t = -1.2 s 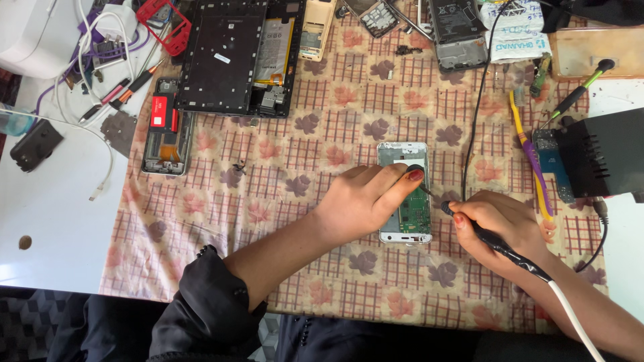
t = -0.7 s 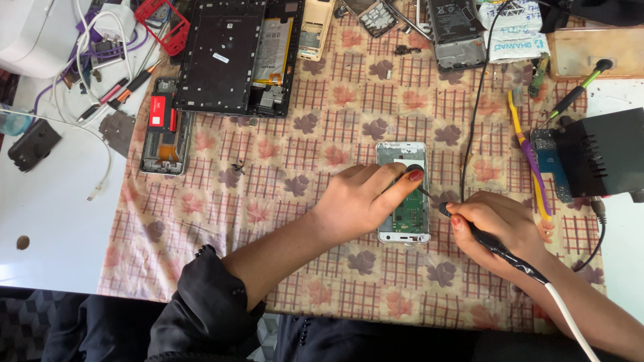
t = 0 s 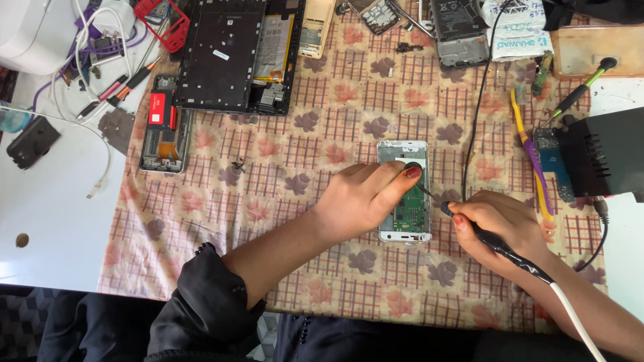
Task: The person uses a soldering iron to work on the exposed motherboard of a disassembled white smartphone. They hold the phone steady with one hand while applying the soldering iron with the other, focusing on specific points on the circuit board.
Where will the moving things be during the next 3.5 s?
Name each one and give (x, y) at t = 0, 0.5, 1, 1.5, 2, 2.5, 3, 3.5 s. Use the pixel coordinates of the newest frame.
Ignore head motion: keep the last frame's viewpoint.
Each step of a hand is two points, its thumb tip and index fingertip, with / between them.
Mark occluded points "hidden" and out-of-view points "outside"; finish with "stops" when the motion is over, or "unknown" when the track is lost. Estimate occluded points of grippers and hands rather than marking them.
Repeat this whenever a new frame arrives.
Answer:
black soldering iron with white cord: (487, 236) (486, 238) (486, 239) (480, 246) (491, 235) (482, 246) (474, 260) (464, 268)
right hand: (454, 217)/(456, 209) (454, 218)/(456, 211) (454, 218)/(458, 213) (450, 221)/(451, 214) (459, 215)/(462, 210) (452, 222)/(452, 215) (446, 230)/(446, 221) (441, 237)/(440, 225)

